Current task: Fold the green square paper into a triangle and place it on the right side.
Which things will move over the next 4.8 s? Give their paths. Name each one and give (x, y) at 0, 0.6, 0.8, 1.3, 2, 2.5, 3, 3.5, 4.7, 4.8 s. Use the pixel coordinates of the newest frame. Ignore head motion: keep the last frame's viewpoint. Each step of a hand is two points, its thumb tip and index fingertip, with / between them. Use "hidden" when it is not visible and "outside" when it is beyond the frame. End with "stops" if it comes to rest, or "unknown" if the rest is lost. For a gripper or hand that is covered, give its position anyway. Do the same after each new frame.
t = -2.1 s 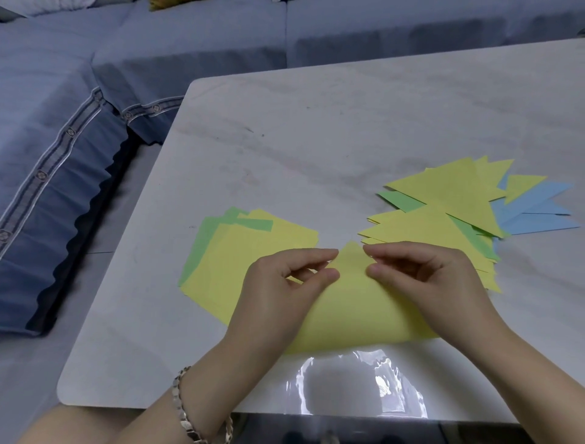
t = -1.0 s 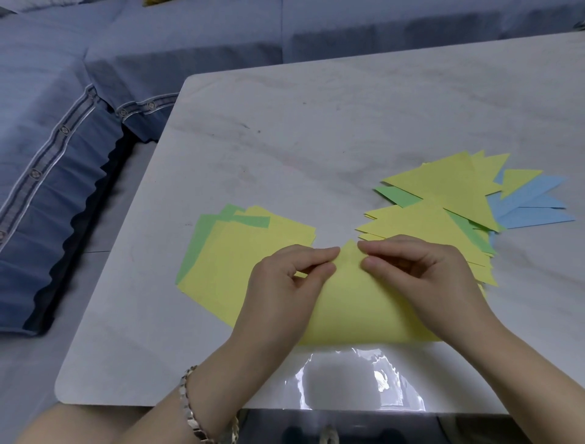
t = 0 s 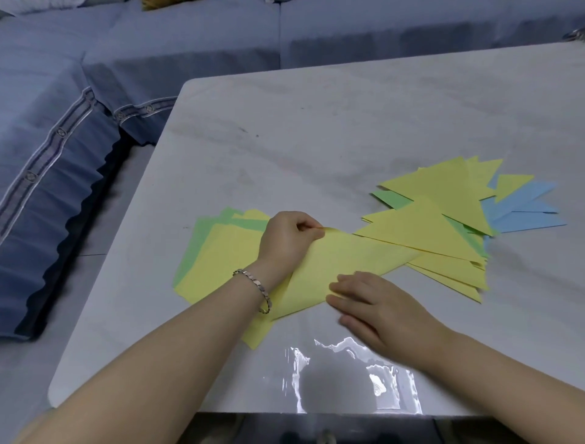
large yellow paper: (334, 261) (334, 264) (335, 264) (344, 261) (344, 267) (346, 268) (412, 213) (439, 213) (448, 214) (448, 214)
yellow square paper: (230, 255) (230, 255) (230, 255) (230, 255) (230, 255) (230, 255) (234, 257) (237, 258) (321, 262) (332, 269)
left hand: (322, 230)/(323, 232) (323, 230)/(324, 232) (323, 231)/(325, 233) (318, 232)/(318, 235) (317, 231)/(317, 235) (324, 232)/(325, 237) (277, 219)/(270, 201) (257, 271)/(208, 225) (303, 258)/(308, 252) (309, 261)/(321, 259)
right hand: (340, 313)/(333, 301) (306, 336)/(302, 313) (285, 347)/(281, 326) (318, 329)/(312, 315) (395, 290)/(398, 275) (396, 270)/(402, 242) (437, 224)/(440, 204) (379, 239)/(386, 220) (343, 276)/(346, 294) (346, 265)/(351, 276)

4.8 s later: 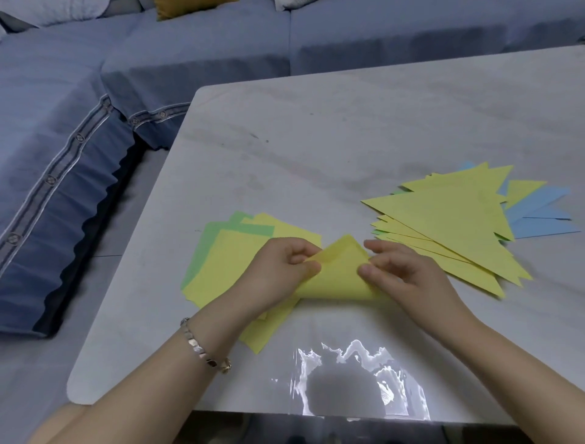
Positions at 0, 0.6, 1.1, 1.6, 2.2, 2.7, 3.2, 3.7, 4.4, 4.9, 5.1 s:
yellow square paper: (340, 273) (354, 289) (358, 293) (347, 274) (353, 263) (353, 267) (349, 278) (428, 221) (428, 227) stops
yellow square paper: (229, 260) (229, 260) (229, 260) (229, 260) (229, 260) (229, 260) (229, 260) (239, 266) (315, 268) (352, 299) (353, 297)
left hand: (317, 265)/(329, 263) (349, 262)/(353, 242) (348, 260)/(354, 247) (354, 243)/(347, 243) (348, 244)/(346, 244) (348, 243)/(347, 245) (340, 254)/(340, 251) (240, 269)/(207, 237) (301, 264)/(291, 275) (350, 268)/(354, 254) (348, 269)/(353, 246)
right hand: (353, 269)/(359, 280) (361, 264)/(363, 245) (365, 263)/(363, 253) (365, 256)/(356, 242) (331, 317)/(325, 302) (381, 300)/(385, 282) (371, 274)/(380, 256) (396, 270)/(390, 262) (337, 286)/(335, 299) (344, 268)/(358, 262) (350, 264)/(357, 250)

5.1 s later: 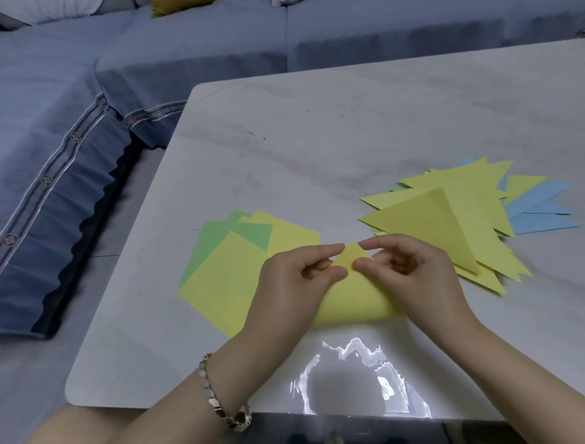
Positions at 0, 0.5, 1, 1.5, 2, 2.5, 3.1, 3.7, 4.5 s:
yellow square paper: (353, 296) (355, 298) (356, 298) (356, 290) (340, 257) (340, 263) (346, 263) stops
left hand: (348, 266)/(353, 244) (347, 268)/(356, 245) (351, 260)/(353, 253) (351, 254)/(354, 240) (335, 239)/(337, 234) (333, 242)/(336, 240) stops
right hand: (349, 262)/(357, 248) (353, 259)/(357, 250) (352, 263)/(353, 251) (355, 253)/(354, 241) (342, 289)/(341, 279) (337, 306)/(330, 292) (303, 323)/(296, 311) (365, 309)/(366, 292) (402, 286)/(405, 269)

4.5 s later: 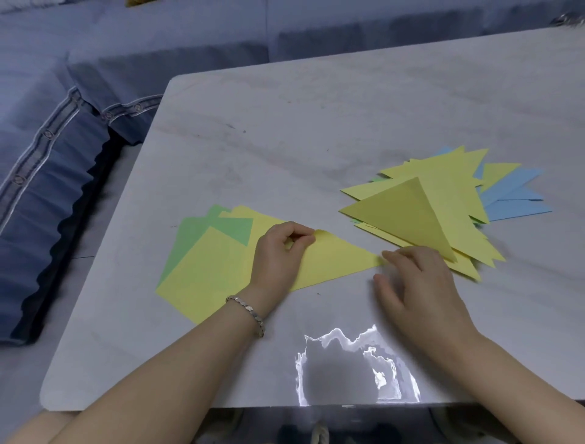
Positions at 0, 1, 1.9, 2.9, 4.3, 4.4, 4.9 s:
yellow square paper: (324, 257) (402, 204) stops
yellow square paper: (208, 273) (238, 279) (328, 286) (337, 287) (332, 253) stops
left hand: (310, 236)/(316, 235) (225, 228)/(224, 240) (331, 253)/(326, 232) (335, 253)/(335, 237) (332, 233)/(330, 230) stops
right hand: (381, 276)/(385, 259) (349, 273)/(333, 234) (329, 253)/(342, 246) (337, 250)/(336, 240) (334, 305)/(331, 286) (324, 306)/(320, 286) (356, 292)/(364, 271)

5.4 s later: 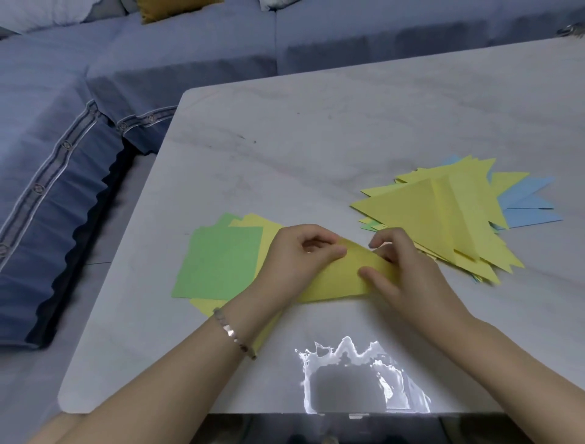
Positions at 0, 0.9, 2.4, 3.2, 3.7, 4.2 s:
yellow square paper: (340, 275) (406, 224) stops
green square paper: (219, 262) (226, 246) (353, 293) (356, 291) (355, 291) (344, 284)
left hand: (342, 247)/(341, 243) (200, 225)/(190, 245) (345, 265)/(347, 246) (350, 265)/(354, 245) (346, 261)/(354, 247) (346, 253)/(339, 252)
right hand: (359, 270)/(364, 256) (349, 303)/(327, 283) (352, 268)/(359, 256) (356, 262)/(360, 252) (356, 261)/(355, 251) (356, 250)/(345, 246)

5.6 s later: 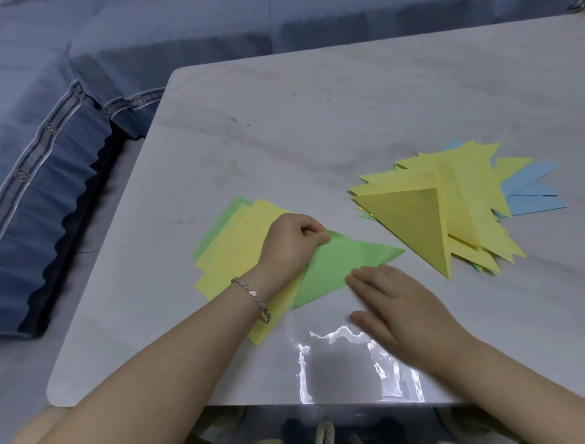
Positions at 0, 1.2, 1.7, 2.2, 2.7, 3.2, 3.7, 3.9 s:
green square paper: (336, 262) (394, 209) (354, 220) stops
yellow square paper: (274, 305) (261, 285) (287, 273) (328, 286) (336, 282) (332, 281) (332, 282) (333, 286)
left hand: (331, 234)/(327, 235) (270, 261)/(235, 226) (275, 231)/(281, 241) (329, 242)/(336, 254) (343, 249)/(340, 230) (333, 246)/(337, 233) (328, 247)/(337, 241) (330, 250)/(338, 244)
right hand: (348, 310)/(351, 285) (408, 238)/(404, 226) (323, 296)/(301, 289) (330, 263)/(340, 259) (332, 248)/(345, 238) (332, 247)/(335, 231) (331, 246)/(332, 236) (331, 247)/(331, 238)

